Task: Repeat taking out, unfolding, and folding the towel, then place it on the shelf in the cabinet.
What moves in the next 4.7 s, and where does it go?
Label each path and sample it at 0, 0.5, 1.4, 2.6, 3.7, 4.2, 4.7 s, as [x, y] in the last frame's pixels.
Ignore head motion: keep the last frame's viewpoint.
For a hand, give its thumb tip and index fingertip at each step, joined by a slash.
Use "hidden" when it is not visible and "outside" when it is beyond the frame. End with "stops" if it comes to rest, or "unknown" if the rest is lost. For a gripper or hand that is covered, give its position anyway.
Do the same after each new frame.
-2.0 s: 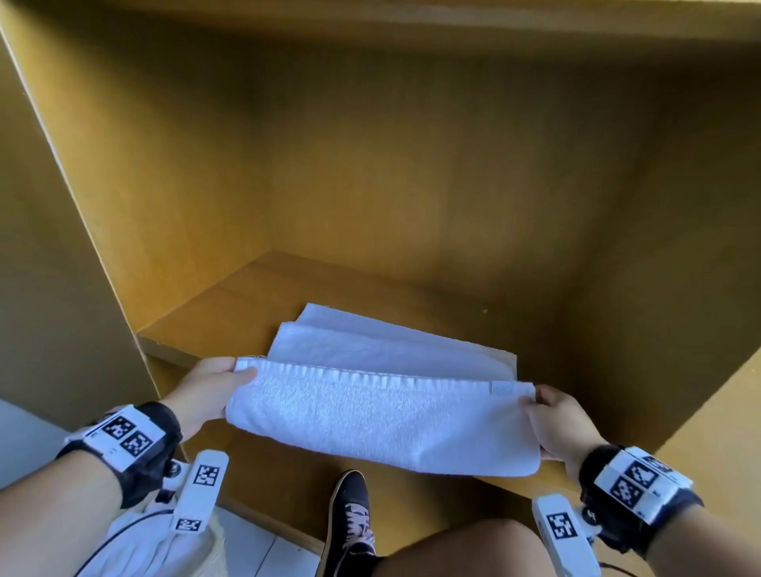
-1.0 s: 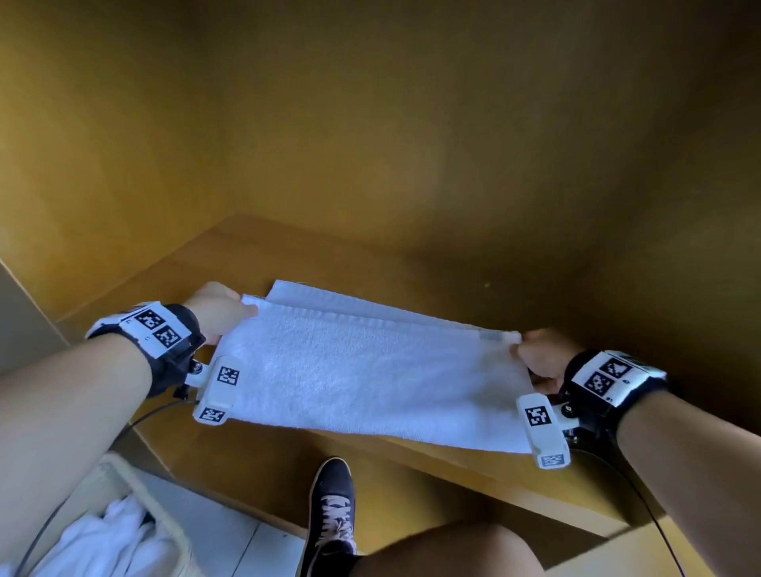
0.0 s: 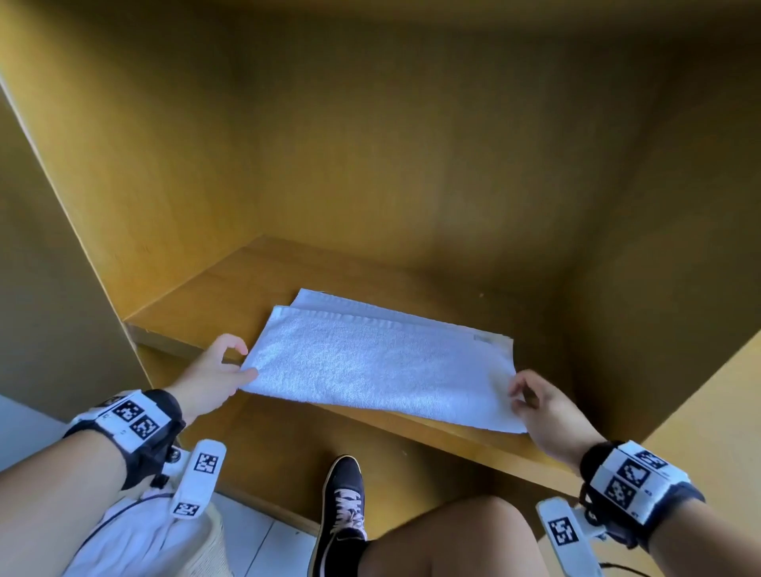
white towel: [383, 366] [384, 366] [394, 318] [392, 358] [393, 349] [396, 339] [396, 339]
left hand: [255, 369]/[249, 359] [257, 390]/[259, 373] [258, 238]/[251, 257] [296, 300]/[296, 317] [283, 316]/[264, 329] [265, 338]/[248, 355] [214, 391]/[192, 416]
right hand: [518, 402]/[508, 394] [509, 428]/[505, 399] [535, 285]/[534, 280] [505, 354]/[509, 365] [493, 362]/[517, 366] [476, 390]/[494, 392] [350, 401]/[369, 410]

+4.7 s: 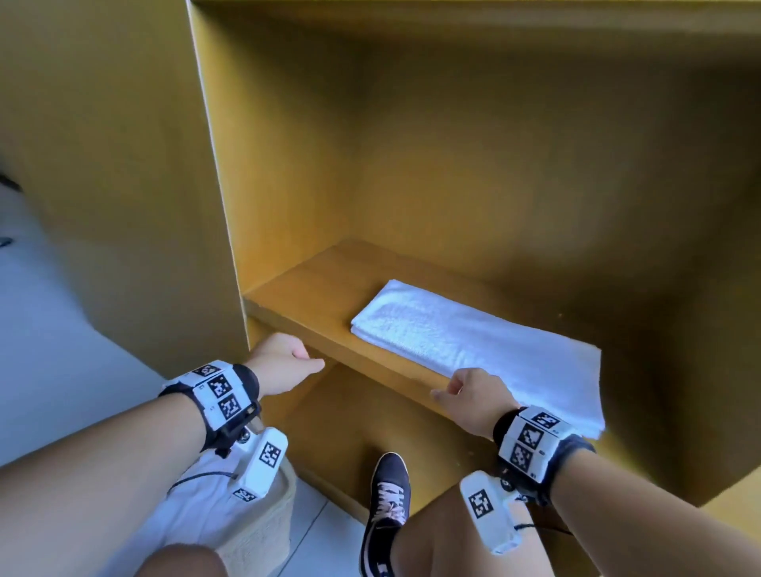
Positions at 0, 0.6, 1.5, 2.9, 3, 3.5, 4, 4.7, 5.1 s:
white towel: hidden [173, 490] [121, 518] [138, 481] [133, 470] [111, 457] [91, 460] [146, 419] [162, 396]
left hand: [321, 359]/[302, 376] [193, 444]/[181, 454] [129, 552]/[110, 539] [134, 482]/[144, 478] [125, 472]/[137, 468] [91, 432]/[101, 434] [50, 428]/[50, 433] [176, 433]/[139, 428] [174, 397]/[165, 415]
right hand: [435, 388]/[451, 399] [286, 414]/[302, 421] [180, 520]/[200, 517] [158, 463]/[159, 465] [160, 454]/[160, 459] [141, 473]/[157, 424] [155, 440]/[152, 444] [176, 383]/[167, 381] [177, 373]/[182, 364]

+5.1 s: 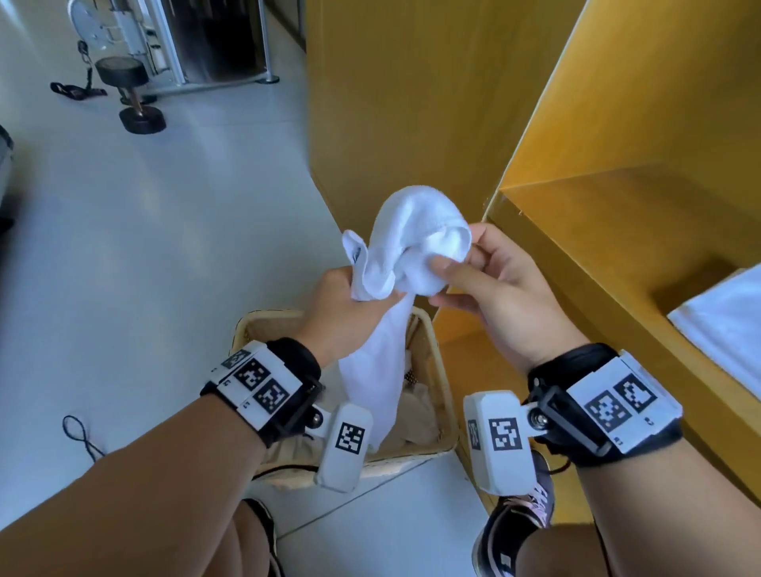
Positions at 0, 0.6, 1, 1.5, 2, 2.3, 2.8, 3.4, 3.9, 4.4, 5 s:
white towel: [398, 280] [392, 268] [377, 274] [365, 322] [389, 348] [390, 343] [397, 340] [405, 354] [398, 342] [411, 348] [413, 352]
left hand: [401, 285]/[380, 299] [409, 235]/[406, 240] [381, 233]/[381, 236] [366, 282]/[354, 283] [382, 279]/[369, 285] [368, 276]/[347, 302] [377, 291]/[385, 288] [397, 290]/[399, 286] [374, 276]/[357, 297] [390, 289]/[416, 294] [399, 290]/[416, 299]
right hand: [433, 260]/[440, 251] [430, 358]/[425, 329] [432, 379]/[425, 357] [458, 362]/[478, 369] [459, 326]/[459, 324] [456, 315]/[438, 316] [434, 321]/[442, 307] [427, 307]/[425, 306] [446, 290]/[432, 299] [440, 281]/[427, 284] [432, 282]/[432, 295]

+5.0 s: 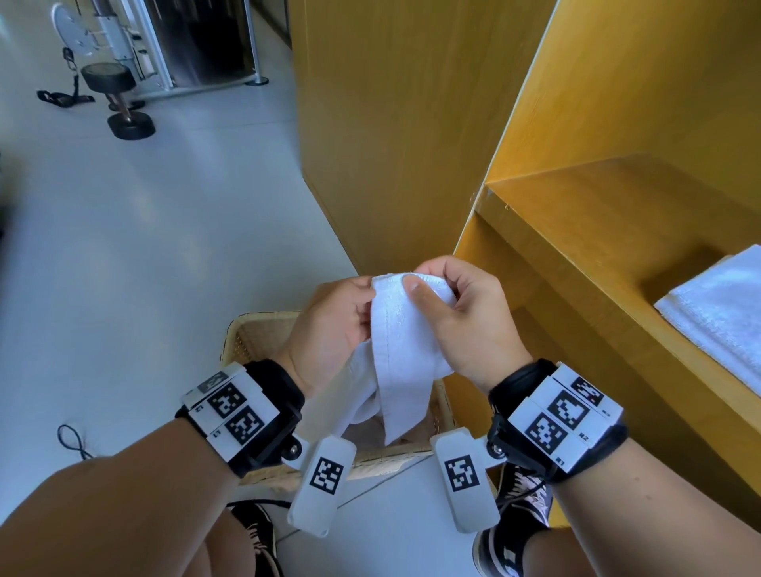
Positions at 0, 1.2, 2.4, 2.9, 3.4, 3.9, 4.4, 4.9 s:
white towel: [398, 351] [386, 323] [689, 42] outside [537, 179] hidden hidden hidden
left hand: [381, 289]/[401, 297] [319, 52]/[307, 117] unknown
right hand: [415, 279]/[415, 292] [436, 158]/[503, 202] unknown

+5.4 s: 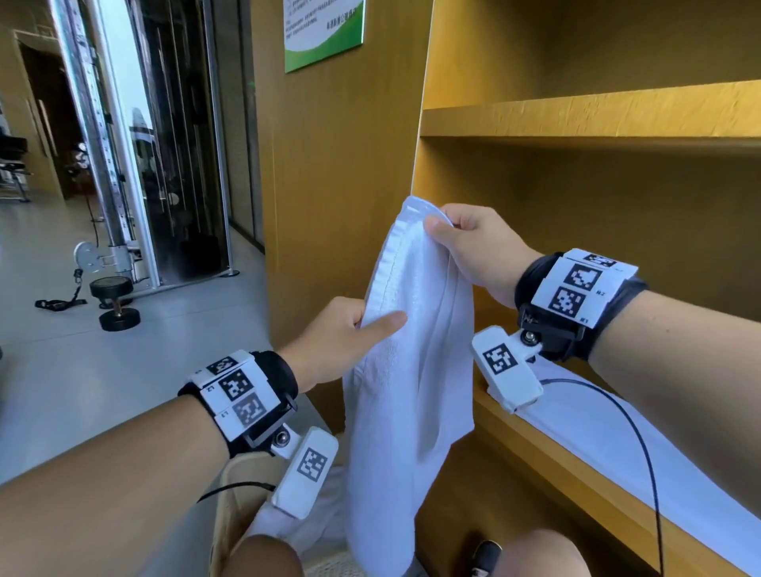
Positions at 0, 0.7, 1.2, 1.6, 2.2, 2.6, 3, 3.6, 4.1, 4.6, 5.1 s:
white towel: [407, 375] [420, 351] [437, 342] [442, 352] [434, 362] [470, 370] [539, 375] [636, 362] [687, 353] [695, 333] [680, 357]
left hand: [405, 312]/[362, 347] [398, 399]/[381, 421] [369, 433]/[361, 456] [322, 383]/[324, 392] [313, 309]/[311, 317] [343, 276]/[345, 280] [399, 260]/[399, 263] [481, 231]/[470, 222] [547, 216]/[545, 206] [576, 214]/[576, 207] [549, 244]/[547, 238]
right hand: [429, 218]/[444, 242] [457, 189]/[475, 205] [491, 190]/[492, 205] [528, 211]/[517, 229] [587, 277]/[568, 274] [649, 301]/[631, 308] outside/[749, 310] outside outside outside outside

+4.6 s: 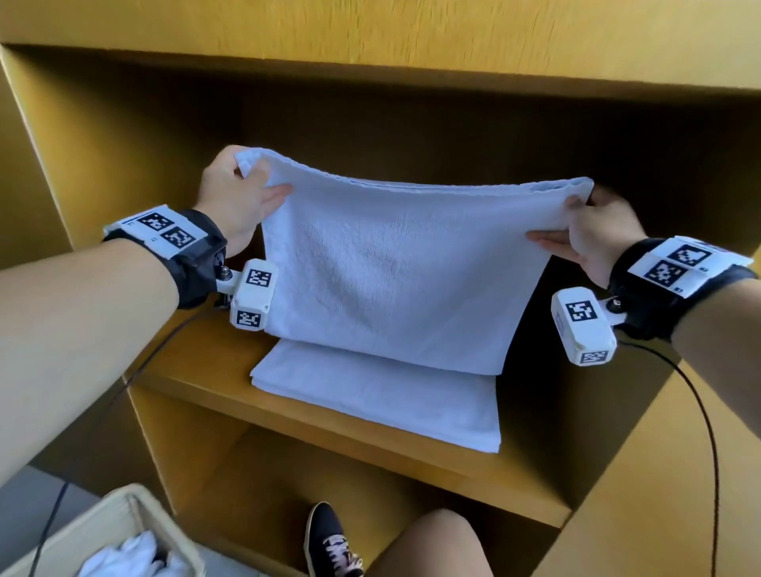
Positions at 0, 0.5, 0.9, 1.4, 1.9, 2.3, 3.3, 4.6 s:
white towel: [398, 274] [390, 300] [382, 328] [377, 371] [375, 424] [379, 410] [379, 409] [378, 403]
left hand: [269, 164]/[268, 155] [248, 206]/[247, 197] [234, 247]/[236, 247] [233, 317]/[238, 313] [246, 375]/[251, 375] [269, 350]/[271, 350] [287, 351]/[273, 355] [262, 427]/[263, 407]
right hand: [572, 196]/[561, 188] [555, 238]/[546, 228] [558, 266]/[543, 265] [540, 343]/[529, 355] [522, 408]/[514, 419] [512, 384]/[497, 382] [496, 388]/[495, 395] [495, 470]/[496, 438]

